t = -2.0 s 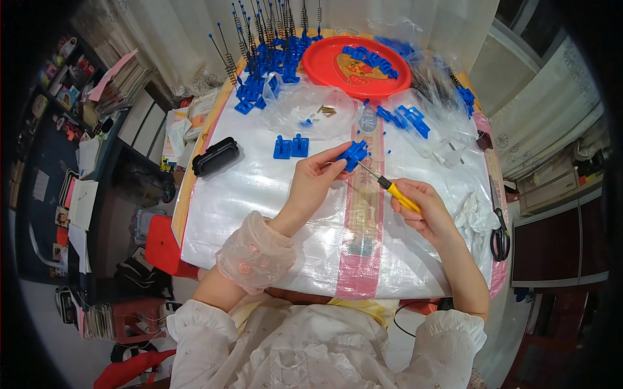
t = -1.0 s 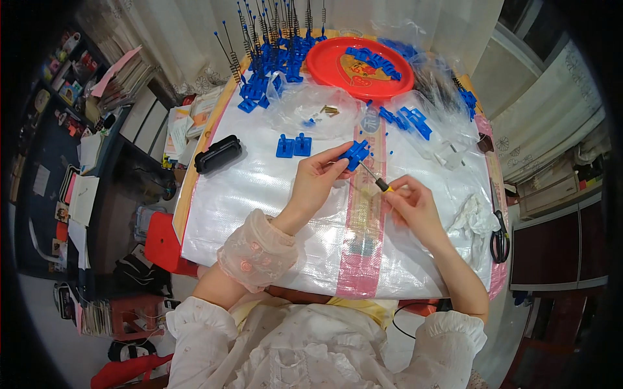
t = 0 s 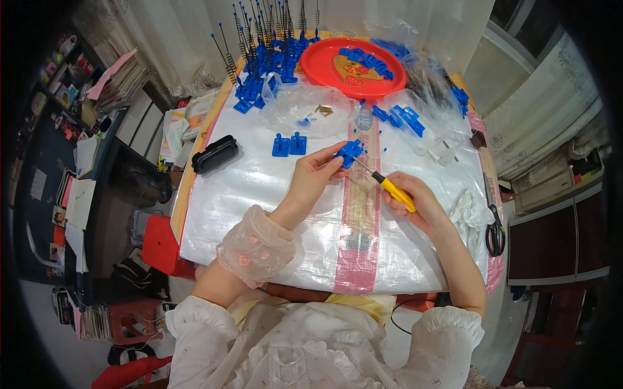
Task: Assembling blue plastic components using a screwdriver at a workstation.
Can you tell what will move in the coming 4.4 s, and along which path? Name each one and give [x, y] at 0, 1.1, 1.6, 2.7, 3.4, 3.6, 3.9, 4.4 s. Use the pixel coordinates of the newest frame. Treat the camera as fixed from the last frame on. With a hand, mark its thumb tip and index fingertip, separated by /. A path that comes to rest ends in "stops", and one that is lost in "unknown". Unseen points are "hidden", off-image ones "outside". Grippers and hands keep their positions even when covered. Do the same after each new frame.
right hand: [395, 179]/[386, 184] [395, 182]/[396, 175] [397, 177]/[388, 176] [394, 185]/[394, 176] [394, 184]/[393, 177] [398, 179]/[388, 182] [397, 179]/[390, 182] [387, 187]/[388, 192]

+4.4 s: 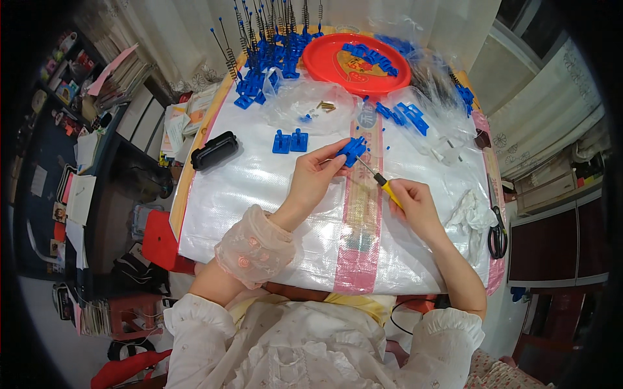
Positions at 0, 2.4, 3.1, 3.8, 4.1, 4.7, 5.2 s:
yellow-handled screwdriver: [385, 185] [383, 178] [389, 172] [389, 174] [400, 164] [390, 177] [387, 178]
right hand: [390, 187]/[390, 191] [400, 183]/[391, 181] [397, 186]/[397, 170] [407, 173]/[393, 176] [409, 173]/[403, 170] [393, 188]/[402, 179] [390, 189]/[401, 182]

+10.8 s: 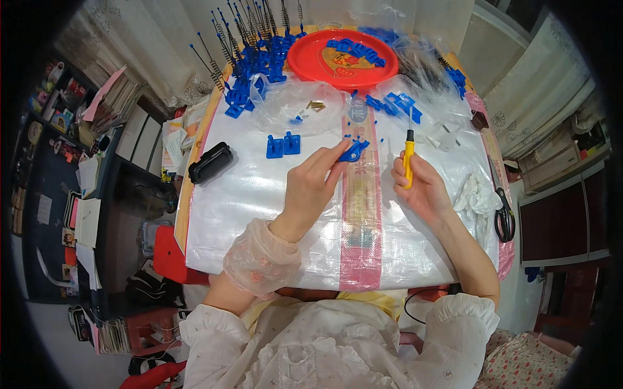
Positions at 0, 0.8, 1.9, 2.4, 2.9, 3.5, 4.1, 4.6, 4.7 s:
blue plastic component: [354, 151] [379, 178] [342, 156] [344, 155] [343, 158] [344, 160] stops
yellow-handled screwdriver: [410, 145] [405, 171] [381, 181] [383, 181] [380, 180] [385, 178] [388, 173] [388, 177] [385, 178]
left hand: [343, 165]/[348, 143] [369, 192]/[380, 161] [331, 149]/[340, 144] [337, 156]/[346, 147] [338, 155]/[344, 149] [338, 156]/[346, 149] stops
right hand: [411, 156]/[403, 156] [382, 189]/[386, 170] [393, 178]/[380, 194] [396, 175]/[383, 194] [389, 189]/[384, 175] [388, 185]/[390, 172] [395, 181]/[395, 176] [392, 183]/[394, 177] [387, 184]/[391, 179]

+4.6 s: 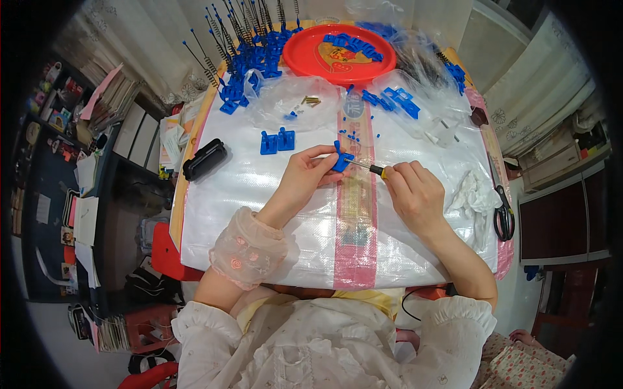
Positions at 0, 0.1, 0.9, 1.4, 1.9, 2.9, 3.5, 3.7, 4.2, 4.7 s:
blue plastic component: [342, 160] [341, 159] [342, 159] [342, 159] [340, 162] [341, 159] [344, 162] [344, 163] [343, 167] [331, 148]
left hand: [335, 156]/[341, 151] [335, 156]/[341, 149] [336, 155]/[342, 148] [337, 157]/[342, 150] [338, 162]/[343, 155] [339, 162]/[345, 151] [341, 163]/[348, 153] [342, 164]/[348, 155] [341, 166]/[347, 157] [325, 147]/[332, 136]
right hand: [388, 180]/[390, 173] [383, 180]/[387, 175] [383, 180]/[389, 172] [383, 185]/[390, 173] [382, 185]/[388, 178] [385, 177]/[388, 175] [383, 184]/[388, 173] [386, 184]/[391, 170] [380, 188]/[385, 184] [384, 179]/[385, 172]

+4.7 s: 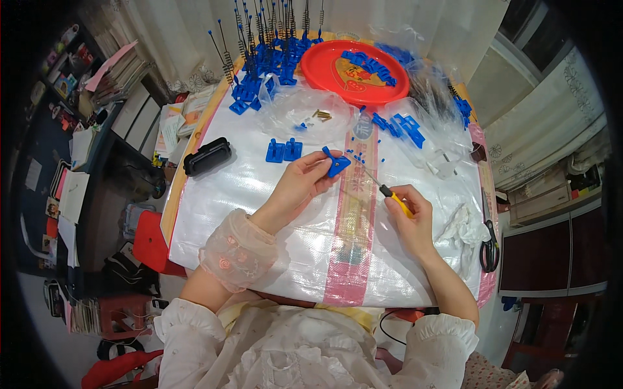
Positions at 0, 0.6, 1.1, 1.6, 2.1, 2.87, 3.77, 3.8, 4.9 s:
blue plastic component: [337, 165] [341, 178] [350, 183] [345, 176] [345, 177] [345, 173] [344, 175] stops
left hand: [332, 164]/[339, 154] [342, 180]/[349, 168] [348, 188]/[357, 172] [339, 174]/[348, 167] [337, 174]/[346, 166] [336, 168]/[343, 161] [341, 175]/[348, 164] stops
right hand: [383, 203]/[385, 196] [391, 199]/[392, 194] [391, 198]/[398, 191] [379, 210]/[384, 195] [391, 207]/[387, 190] [390, 199]/[395, 192] [384, 211]/[390, 199] [384, 211]/[390, 199] [386, 202]/[381, 206]

